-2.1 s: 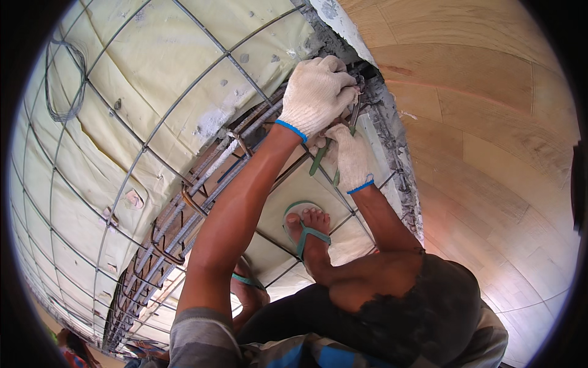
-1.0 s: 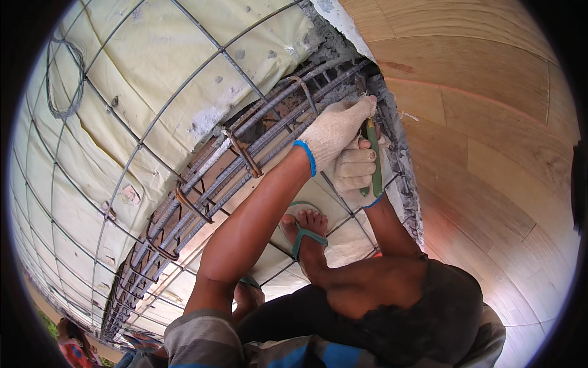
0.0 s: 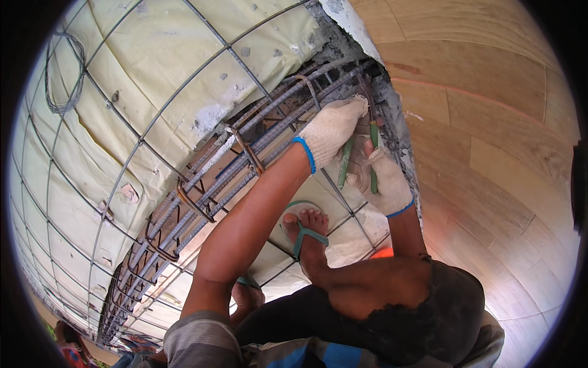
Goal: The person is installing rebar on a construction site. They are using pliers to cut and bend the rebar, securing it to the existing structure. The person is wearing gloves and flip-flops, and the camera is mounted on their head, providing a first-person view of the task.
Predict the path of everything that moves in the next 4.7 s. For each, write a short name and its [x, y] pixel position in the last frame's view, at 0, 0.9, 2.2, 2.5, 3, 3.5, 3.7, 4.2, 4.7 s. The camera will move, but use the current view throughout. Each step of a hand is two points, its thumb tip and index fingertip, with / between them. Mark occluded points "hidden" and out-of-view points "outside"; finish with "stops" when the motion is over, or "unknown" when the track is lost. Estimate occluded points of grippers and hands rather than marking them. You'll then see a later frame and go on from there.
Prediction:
green-handled pliers: [364, 129] [375, 141] [364, 125] [377, 128] [355, 122] [378, 132] [372, 137] [369, 132] [370, 129]
left hand: [364, 103]/[371, 114] [376, 93]/[380, 111] [360, 110]/[359, 127] [358, 103]/[371, 116] [330, 97]/[316, 89] [374, 101]/[381, 123] [379, 112]/[368, 127] [366, 109]/[364, 129] [359, 108]/[364, 116]
right hand: [376, 140]/[351, 134] [390, 132]/[366, 140] [362, 134]/[334, 139] [385, 133]/[361, 142] [339, 130]/[323, 126] [387, 139]/[381, 151] [391, 138]/[354, 144] [376, 143]/[356, 135] [380, 143]/[355, 130]

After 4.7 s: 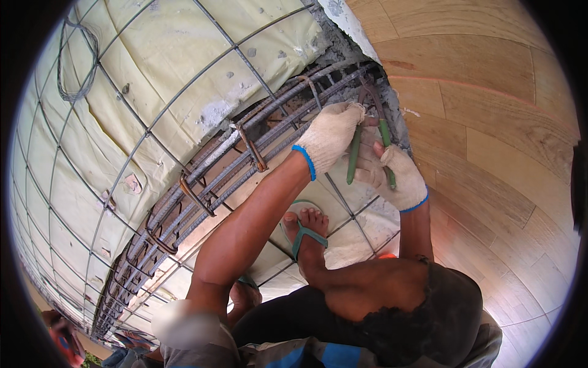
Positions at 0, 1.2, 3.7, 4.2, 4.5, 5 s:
green-handled pliers: [371, 129] [346, 120] [374, 135] [375, 132] [369, 130] [373, 128]
left hand: [361, 108]/[367, 117] [319, 77]/[317, 80] [383, 105]/[380, 124] [384, 111]/[370, 129] [371, 108]/[364, 122] [360, 109]/[358, 112]
right hand: [381, 143]/[357, 130] [340, 120]/[324, 132] [388, 128]/[363, 136] [387, 139]/[356, 138] [371, 159]/[360, 148] [379, 157]/[367, 151]

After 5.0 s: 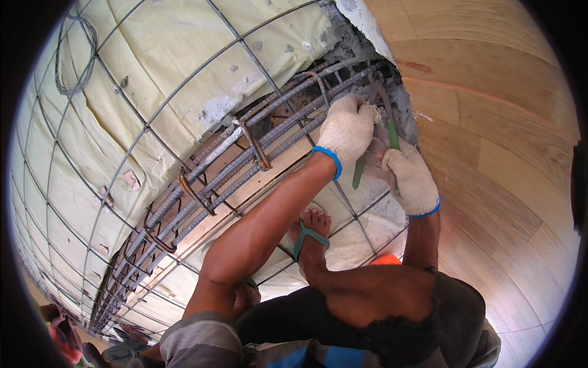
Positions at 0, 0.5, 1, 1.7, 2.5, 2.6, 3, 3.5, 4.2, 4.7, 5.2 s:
green-handled pliers: [381, 129] [384, 131] [384, 126] [369, 130] [390, 135] [392, 135] [396, 130] [388, 131] [385, 140] stops
left hand: [369, 109]/[365, 112] [372, 105]/[371, 112] [372, 100]/[376, 115] [358, 100]/[362, 117] [397, 102]/[395, 116] [400, 105]/[391, 118] [401, 105]/[398, 122] [395, 107]/[397, 122] [401, 100]/[398, 123] [407, 108]/[399, 121] [402, 116]/[394, 125]
right hand: [386, 159]/[374, 152] [401, 134]/[367, 123] [401, 125]/[372, 114] [369, 123]/[351, 109] [409, 141]/[381, 138] [400, 145]/[382, 141] [412, 152]/[386, 144] [409, 134]/[374, 139] [381, 156]/[375, 143] [408, 145]/[371, 139] [384, 162]/[368, 143]

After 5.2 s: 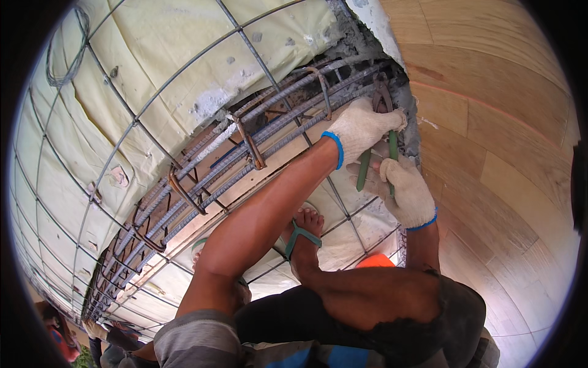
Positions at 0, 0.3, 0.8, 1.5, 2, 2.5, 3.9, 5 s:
green-handled pliers: [383, 138] [383, 139] [395, 130] [389, 136] [383, 139] [373, 171] [347, 185] [347, 185]
left hand: [403, 119]/[393, 127] [403, 121]/[393, 123] [392, 104]/[389, 116] [400, 104]/[392, 129] [400, 113]/[375, 132] [391, 149]/[369, 159] [121, 217]/[120, 177] [178, 227]/[158, 217]
right hand: [382, 165]/[365, 144] [381, 161]/[366, 145] [406, 136]/[400, 142] [404, 147]/[368, 145] [386, 146]/[361, 143] [377, 192]/[354, 181] [367, 178]/[375, 159] [359, 145]/[352, 130]

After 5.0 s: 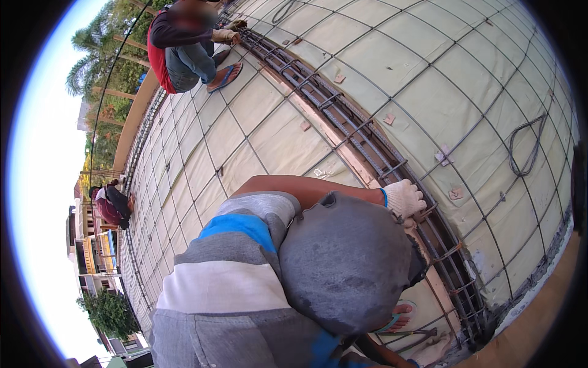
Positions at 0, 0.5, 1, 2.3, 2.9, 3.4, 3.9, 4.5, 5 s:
orange plastic bucket: [287, 363] [287, 363] [279, 365] [481, 276] [286, 126] hidden hidden [273, 181] [273, 181]
left hand: [408, 221]/[416, 203] [418, 203]/[417, 186] [411, 209]/[412, 193] [432, 233]/[447, 202] [306, 160]/[303, 147] [297, 141]/[293, 124] [279, 114]/[275, 95] [407, 182]/[419, 162] [503, 187]/[515, 178]
right hand: [443, 335]/[447, 329] [421, 347]/[422, 340] outside [443, 311]/[458, 291] [469, 255]/[484, 240] [442, 327]/[455, 320] [449, 291]/[458, 283] [459, 264]/[468, 255] [466, 263]/[474, 258]

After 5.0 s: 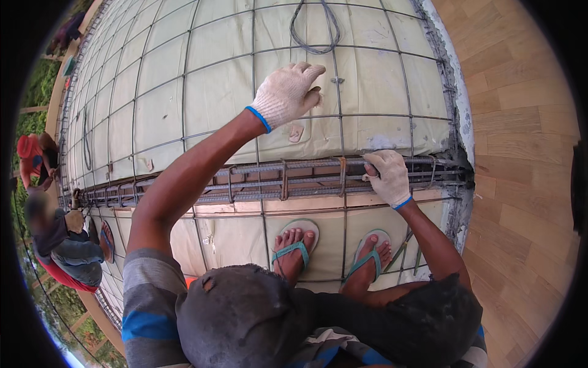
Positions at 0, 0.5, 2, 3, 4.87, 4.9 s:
thin piece of tie wire: hidden hidden [325, 88] [301, 203] [370, 190] [370, 190]
left hand: [316, 90]/[320, 68] [309, 57]/[308, 54] [311, 76]/[315, 48] [268, 138]/[283, 151] [343, 206]/[347, 198] [337, 207]/[343, 197]
right hand: [368, 167]/[368, 157] [363, 175]/[363, 165] [328, 100]/[333, 92] [329, 241]/[327, 227] [408, 168]/[398, 166] [419, 166]/[409, 163]

